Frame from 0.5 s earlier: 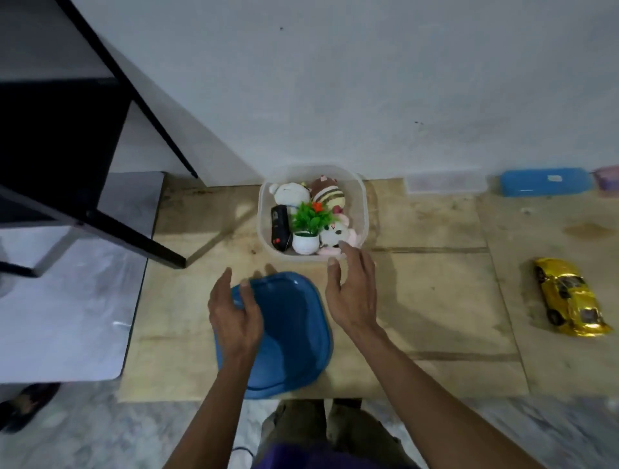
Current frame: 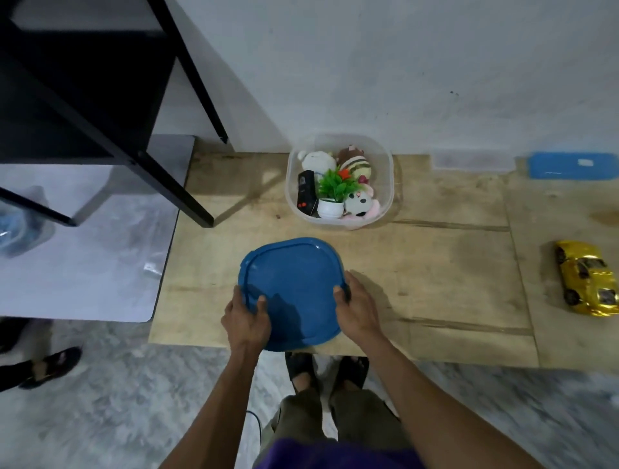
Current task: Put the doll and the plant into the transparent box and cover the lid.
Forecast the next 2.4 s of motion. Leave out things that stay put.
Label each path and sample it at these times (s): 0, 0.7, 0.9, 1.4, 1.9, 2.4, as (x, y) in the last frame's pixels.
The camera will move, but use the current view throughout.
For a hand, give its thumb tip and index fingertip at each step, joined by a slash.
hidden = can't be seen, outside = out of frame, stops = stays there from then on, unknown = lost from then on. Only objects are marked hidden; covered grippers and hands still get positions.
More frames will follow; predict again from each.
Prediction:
blue plastic lid: (293, 293) (338, 204) (340, 177) (341, 166) stops
left hand: (261, 296)/(244, 286) (304, 203)/(279, 188) (310, 183)/(286, 172) (326, 181)/(290, 162) (337, 174)/(297, 151) (338, 169)/(298, 145)
right hand: (340, 286)/(345, 270) (380, 212)/(403, 196) (378, 187)/(402, 172) (371, 182)/(398, 164) (365, 167)/(386, 149) (358, 167)/(385, 145)

